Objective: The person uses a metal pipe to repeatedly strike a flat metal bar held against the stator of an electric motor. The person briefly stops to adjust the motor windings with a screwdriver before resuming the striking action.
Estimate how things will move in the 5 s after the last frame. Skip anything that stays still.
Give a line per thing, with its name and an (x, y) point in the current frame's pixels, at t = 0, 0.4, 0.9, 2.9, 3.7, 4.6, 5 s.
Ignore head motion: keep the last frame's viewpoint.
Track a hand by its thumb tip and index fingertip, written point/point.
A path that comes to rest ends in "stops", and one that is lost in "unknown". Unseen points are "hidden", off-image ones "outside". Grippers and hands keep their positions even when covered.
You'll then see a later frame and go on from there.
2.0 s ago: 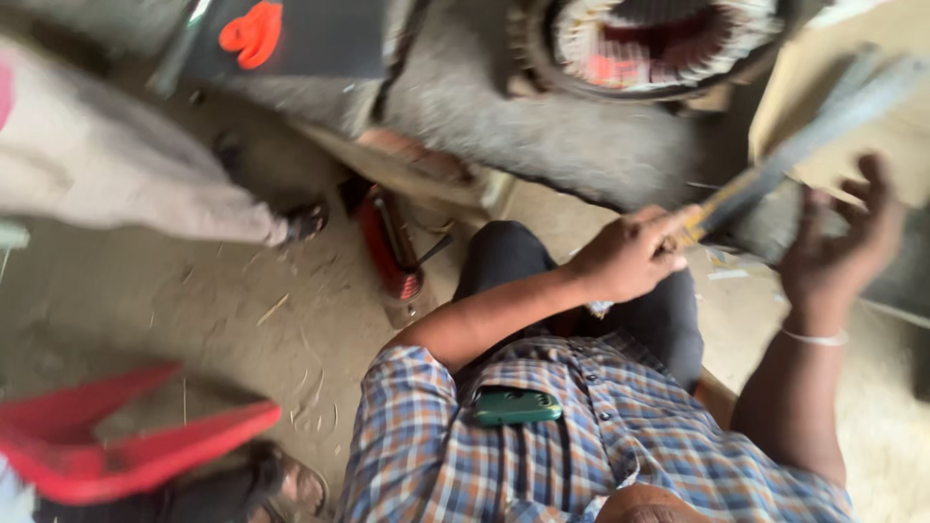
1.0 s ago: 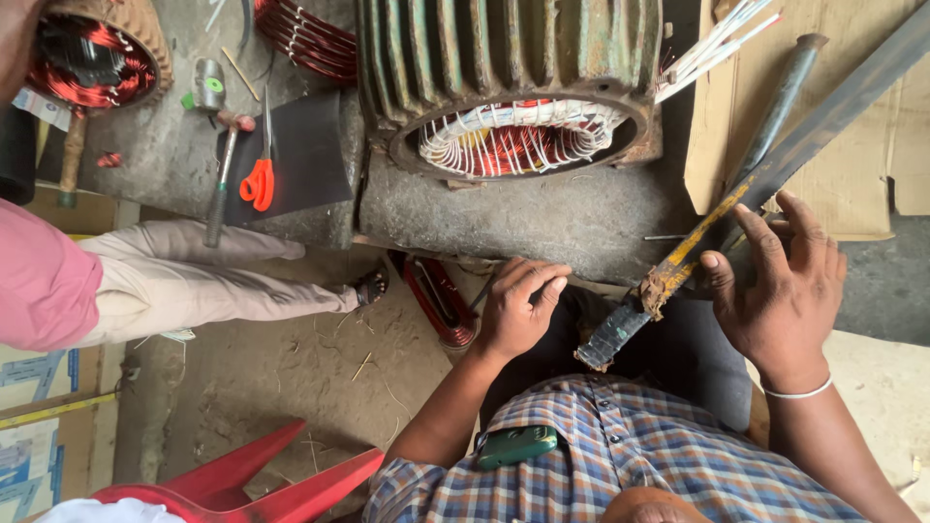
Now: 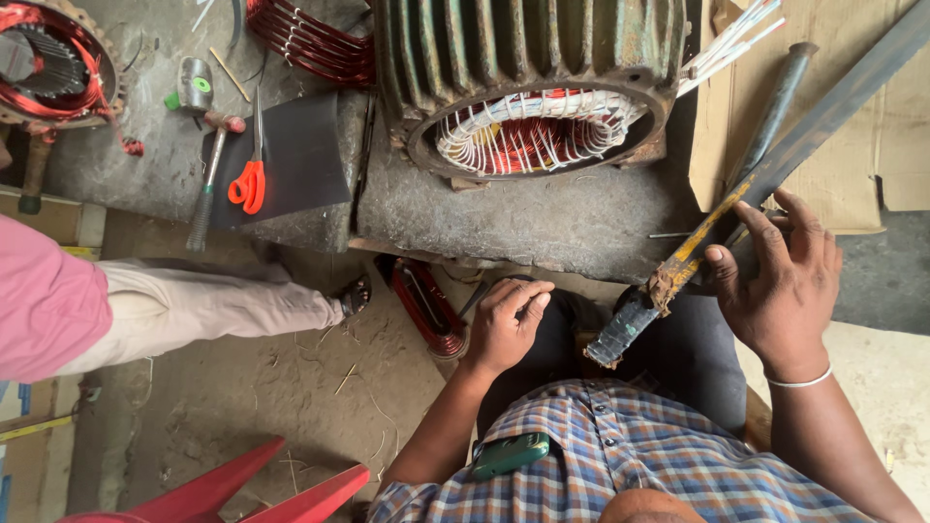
left hand: (546, 293)/(548, 285) (555, 293)/(557, 285) (564, 292)/(567, 281) (560, 352)/(556, 333) (495, 329)/(486, 321) (524, 342)/(493, 315) (524, 344)/(494, 318)
right hand: (707, 247)/(742, 214) (712, 248)/(746, 211) (716, 252)/(762, 202) (776, 470)/(794, 452) (775, 241)/(792, 228) (731, 250)/(753, 232) (729, 250)/(753, 233)

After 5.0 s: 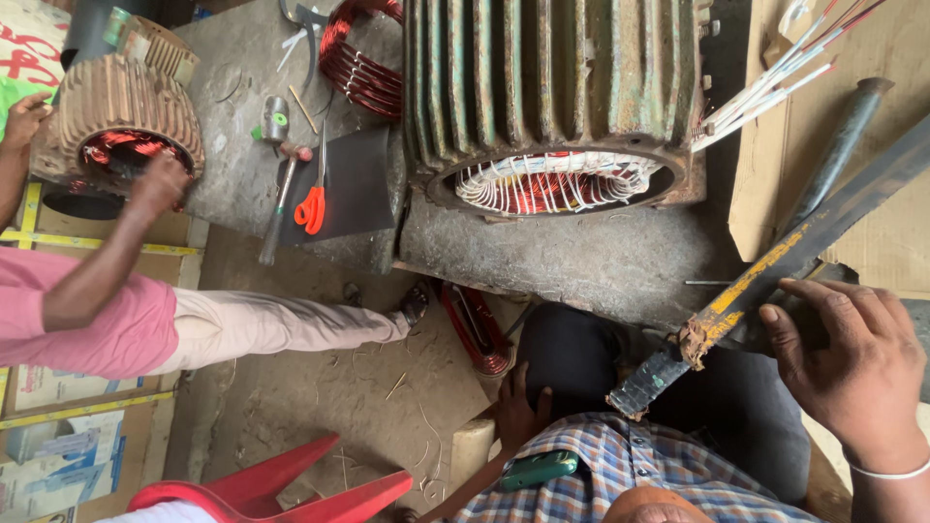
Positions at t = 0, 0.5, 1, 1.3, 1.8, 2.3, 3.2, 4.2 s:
flat metal bar with yellow paint: (809, 235) (809, 235) (809, 235) (809, 235) (809, 235) (809, 235) (830, 215) (759, 237)
left hand: (553, 380)/(525, 349) (551, 384)/(522, 352) (545, 384)/(518, 352) (543, 385)/(514, 353) (538, 392)/(511, 357) (521, 411)/(493, 381) (674, 367)/(672, 319) (560, 233)/(518, 174)
right hand: (767, 309)/(795, 293) (767, 310)/(791, 295) (758, 304)/(784, 299) (754, 304)/(781, 299) (754, 299)/(787, 304) (747, 315)/(753, 310) (755, 310)/(784, 280) (766, 303)/(794, 274)

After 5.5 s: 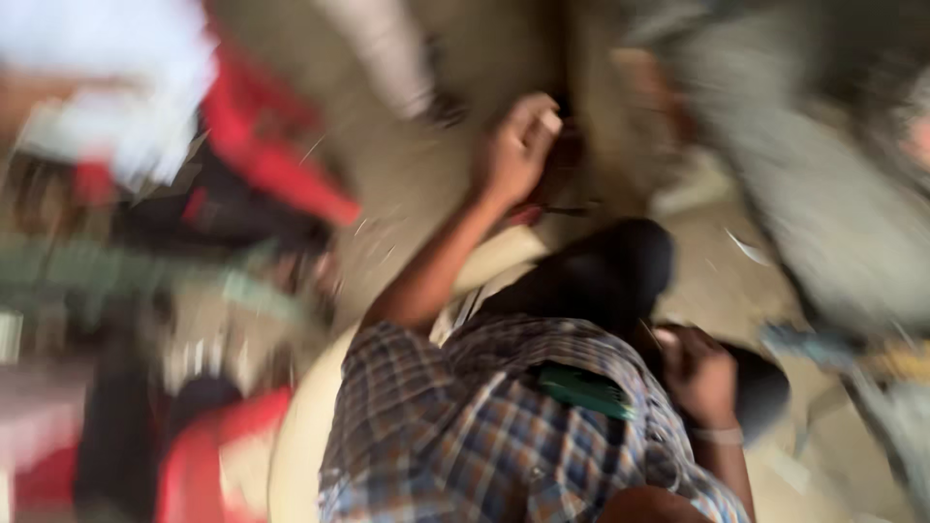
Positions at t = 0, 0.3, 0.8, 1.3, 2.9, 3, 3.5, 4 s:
small yellow screwdriver: hidden (65, 469) (65, 469) (197, 373) outside outside hidden hidden
left hand: (556, 117)/(550, 98) (185, 218)/(175, 223) (103, 304)/(117, 282) (149, 356)/(172, 318) unknown
right hand: (664, 334)/(663, 330) (708, 323)/(709, 318) (703, 325)/(711, 325) (687, 330)/(695, 325) outside outside outside outside

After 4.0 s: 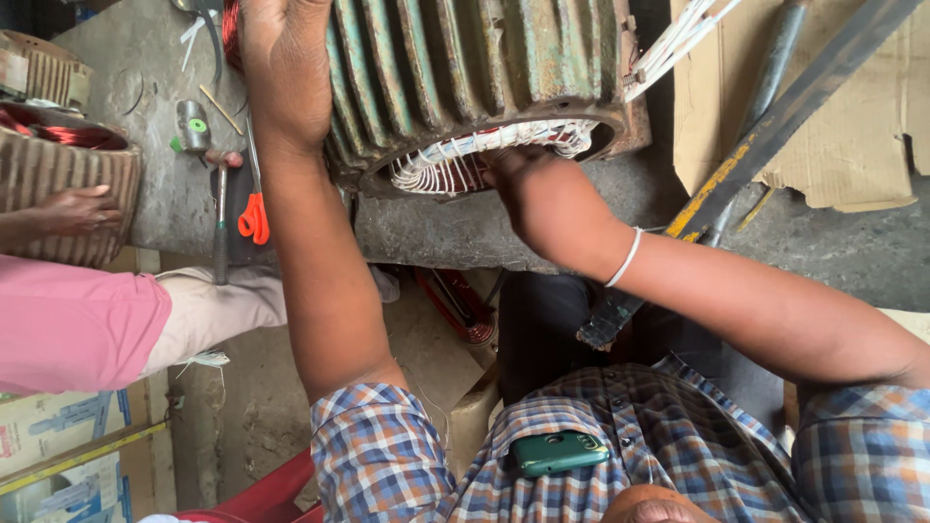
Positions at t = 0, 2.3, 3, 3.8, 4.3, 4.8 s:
flat metal bar with yellow paint: (756, 150) (756, 150) (756, 150) (724, 191) (523, 345) (480, 296)
gray metal pipe: (760, 105) (760, 105) (760, 105) (760, 105) (764, 135) (726, 204)
small yellow screwdriver: hidden (521, 268) (386, 218) stops
left hand: outside (208, 74)/(213, 71) (398, 232)/(381, 218) (652, 333)/(642, 284) (486, 478)/(482, 476) (486, 441)/(487, 436)
right hand: (499, 183)/(489, 156) (557, 314)/(529, 258) (684, 348)/(708, 323) (749, 275)/(758, 258) (729, 241)/(797, 157) (700, 332)/(690, 308)

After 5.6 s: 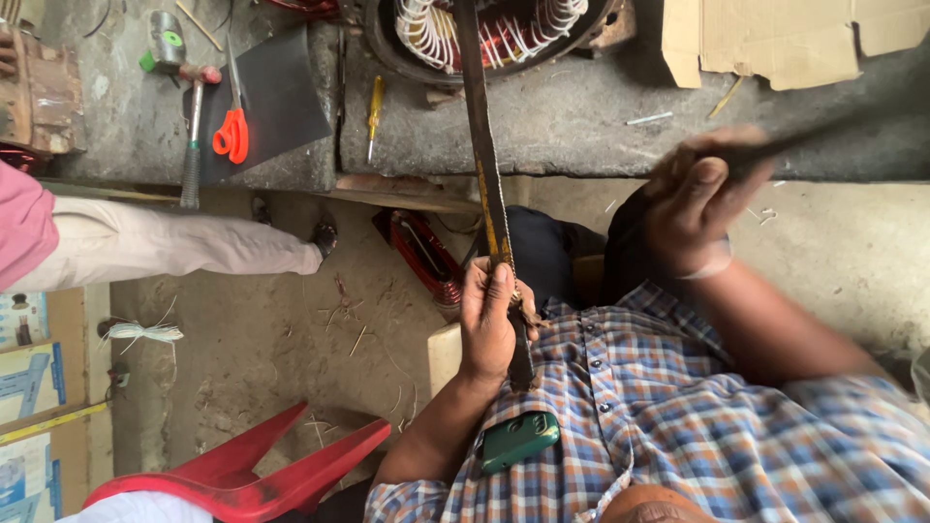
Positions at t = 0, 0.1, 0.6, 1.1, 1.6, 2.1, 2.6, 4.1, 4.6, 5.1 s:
flat metal bar with yellow paint: (484, 153) (486, 156) (479, 173) (496, 161) (499, 155) (503, 149) (484, 143) (487, 97) (475, 103) (475, 107)
gray metal pipe: (806, 135) (532, 136) (510, 140) (568, 176) (626, 214) (671, 188) (600, 157) (578, 119) (593, 117) (526, 129)
left hand: (500, 267)/(511, 272) (499, 267)/(511, 272) (483, 267)/(501, 274) (510, 283)/(502, 262) (596, 231)/(580, 207) (504, 271)/(511, 269) (502, 257)/(508, 262) (497, 204)/(505, 198) (492, 207)/(503, 201) (489, 212)/(502, 207)
right hand: (645, 160)/(654, 143) (563, 188)/(579, 167) (544, 195)/(557, 177) (596, 204)/(603, 189) (627, 259)/(636, 254) (626, 233)/(634, 222) (599, 206)/(603, 170) (574, 188)/(588, 176) (592, 183)/(599, 159) (550, 195)/(555, 166)

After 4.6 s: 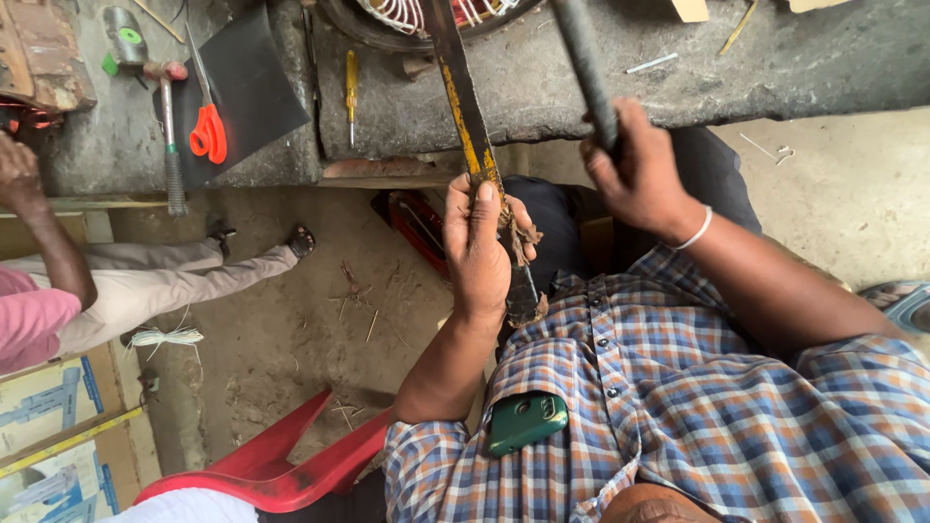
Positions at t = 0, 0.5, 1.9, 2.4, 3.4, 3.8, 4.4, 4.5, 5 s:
flat metal bar with yellow paint: (453, 70) (453, 75) (472, 109) (467, 130) (457, 77) (452, 55) (445, 50) (442, 52) (481, 95)
gray metal pipe: (587, 70) (515, 92) (565, 71) (570, 69) (501, 86) (501, 85) (505, 78) (550, 82) (637, 63)
left hand: (483, 186)/(495, 178) (480, 192)/(495, 185) (494, 244)/(505, 234) (493, 259)/(507, 250) (470, 182)/(488, 177) (455, 127)/(471, 128) (451, 100)/(468, 101) (454, 118)/(471, 119) (506, 180)/(527, 180)
right hand: (591, 146)/(598, 118) (547, 163)/(550, 131) (565, 151)/(569, 130) (565, 146)/(571, 123) (539, 148)/(547, 119) (538, 147)/(534, 116) (538, 150)/(541, 120) (558, 152)/(561, 122) (653, 137)/(676, 116)

